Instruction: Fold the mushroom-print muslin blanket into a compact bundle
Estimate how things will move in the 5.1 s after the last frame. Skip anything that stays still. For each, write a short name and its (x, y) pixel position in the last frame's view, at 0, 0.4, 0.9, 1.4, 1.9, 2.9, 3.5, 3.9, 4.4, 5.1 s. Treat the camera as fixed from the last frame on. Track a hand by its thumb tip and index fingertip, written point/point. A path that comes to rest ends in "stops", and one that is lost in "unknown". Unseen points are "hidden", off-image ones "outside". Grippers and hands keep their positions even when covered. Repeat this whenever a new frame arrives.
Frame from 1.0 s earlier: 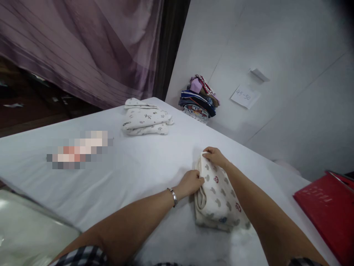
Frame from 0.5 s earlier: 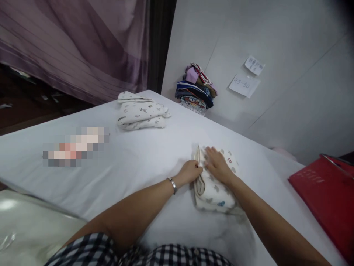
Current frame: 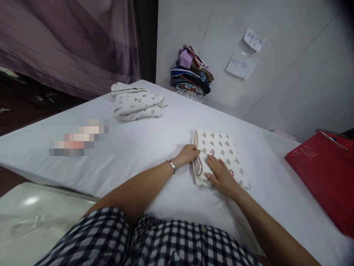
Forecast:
mushroom-print muslin blanket: (218, 159) (219, 161) (221, 162) (221, 163) (221, 162) (220, 161) (218, 161) (218, 161) (218, 161) (222, 164)
left hand: (200, 152)/(197, 156) (204, 149)/(197, 161) (207, 181)/(200, 182) (204, 176)/(202, 179) (202, 175)/(199, 172) (201, 177)/(201, 178) (197, 181)/(197, 182) (196, 177)/(194, 179) (196, 180)/(196, 181) (200, 186)/(199, 188)
right hand: (206, 175)/(205, 159) (207, 183)/(207, 165) (213, 182)/(211, 168) (211, 175)/(203, 173) (211, 176)/(207, 175) (242, 173)/(242, 167) (241, 173)/(241, 167) (240, 173)/(240, 166) (241, 174)/(241, 166) (215, 175)/(214, 172)

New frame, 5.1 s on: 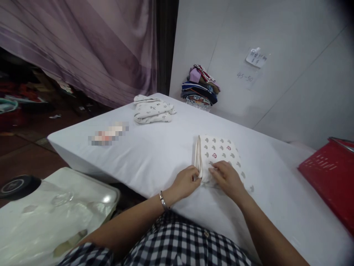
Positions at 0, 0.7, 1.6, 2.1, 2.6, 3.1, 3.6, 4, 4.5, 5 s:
left hand: (199, 180)/(198, 181) (204, 174)/(200, 176) (204, 166)/(198, 164) (203, 161)/(199, 156) (204, 163)/(200, 165) (202, 163)/(197, 169) (205, 176)/(200, 179) (204, 179)/(195, 183) (212, 171)/(206, 177) (214, 176)/(209, 181)
right hand: (212, 169)/(212, 168) (209, 167)/(210, 172) (209, 168)/(208, 172) (209, 169)/(208, 172) (209, 168)/(208, 173) (208, 169)/(206, 171) (207, 170)/(203, 169) (224, 171)/(219, 169) (246, 188)/(248, 175) (252, 186)/(251, 174)

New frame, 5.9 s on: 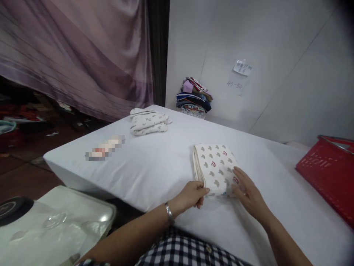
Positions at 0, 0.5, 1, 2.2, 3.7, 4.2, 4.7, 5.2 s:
mushroom-print muslin blanket: (216, 169) (215, 168) (216, 171) (209, 169) (210, 167) (210, 167) (208, 166) (209, 164)
left hand: (211, 189)/(205, 195) (199, 170)/(197, 177) (199, 147)/(196, 149) (192, 141)/(186, 140) (186, 183)/(184, 181) (180, 180)/(184, 168) (178, 179)/(197, 174) (185, 168)/(196, 158)
right hand: (236, 186)/(234, 170) (217, 178)/(215, 165) (224, 169)/(227, 161) (224, 160)/(228, 157) (199, 185)/(192, 173) (194, 189)/(190, 174) (239, 200)/(228, 181) (232, 193)/(230, 175)

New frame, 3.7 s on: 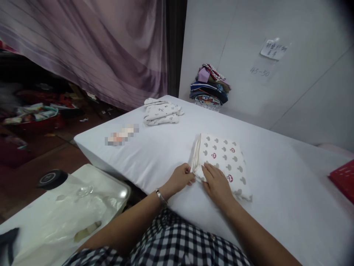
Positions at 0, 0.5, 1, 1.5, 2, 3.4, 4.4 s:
mushroom-print muslin blanket: (220, 164) (221, 164) (218, 163) (220, 161) (224, 178) (213, 169) (213, 170)
left hand: (193, 176)/(192, 174) (187, 173)/(193, 161) (186, 172)/(205, 169) (194, 162)/(206, 153) (220, 96)/(223, 94) (197, 157)/(192, 155) (195, 157)/(191, 156)
right hand: (207, 181)/(201, 167) (202, 184)/(199, 168) (250, 202)/(239, 181) (243, 194)/(243, 175) (303, 143)/(288, 138) (213, 139)/(209, 135) (209, 140)/(203, 139)

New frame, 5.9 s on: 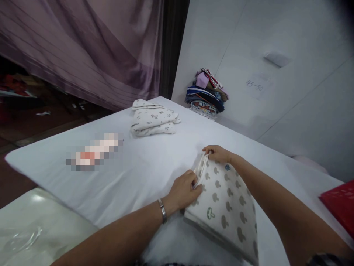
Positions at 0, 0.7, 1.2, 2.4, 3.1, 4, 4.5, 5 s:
mushroom-print muslin blanket: (224, 204) (224, 203) (224, 203) (221, 202) (229, 197) (232, 202) (231, 204) (232, 205)
left hand: (200, 186)/(194, 186) (206, 186)/(202, 173) (204, 186)/(200, 183) (202, 181)/(196, 176) (189, 188)/(188, 187) (191, 213)/(188, 205) (192, 208)/(188, 198) (194, 207)/(193, 205)
right hand: (210, 157)/(208, 156) (210, 155)/(209, 153) (210, 155)/(208, 153) (209, 156)/(208, 147) (196, 217)/(196, 203) (194, 226)/(194, 211) (218, 205)/(211, 202) (203, 215)/(198, 206)

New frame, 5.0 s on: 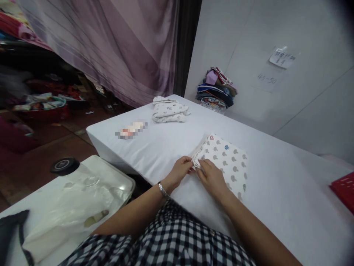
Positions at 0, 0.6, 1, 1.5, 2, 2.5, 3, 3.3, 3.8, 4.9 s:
mushroom-print muslin blanket: (222, 163) (220, 165) (220, 164) (220, 164) (220, 165) (217, 170) (215, 170) (215, 170) (216, 167) (222, 162)
left hand: (194, 164)/(194, 163) (192, 158)/(190, 155) (199, 162)/(194, 155) (193, 162)/(192, 154) (192, 167)/(189, 154) (193, 167)/(188, 156) (191, 168)/(186, 156) (191, 166)/(186, 155) (192, 165)/(188, 154) (193, 165)/(197, 150)
right hand: (200, 168)/(197, 164) (218, 155)/(215, 154) (215, 156)/(214, 156) (200, 170)/(195, 162) (198, 171)/(193, 163) (211, 153)/(205, 150) (210, 138)/(212, 138) (211, 138)/(213, 139) (230, 143)/(232, 148) (218, 180)/(218, 167)

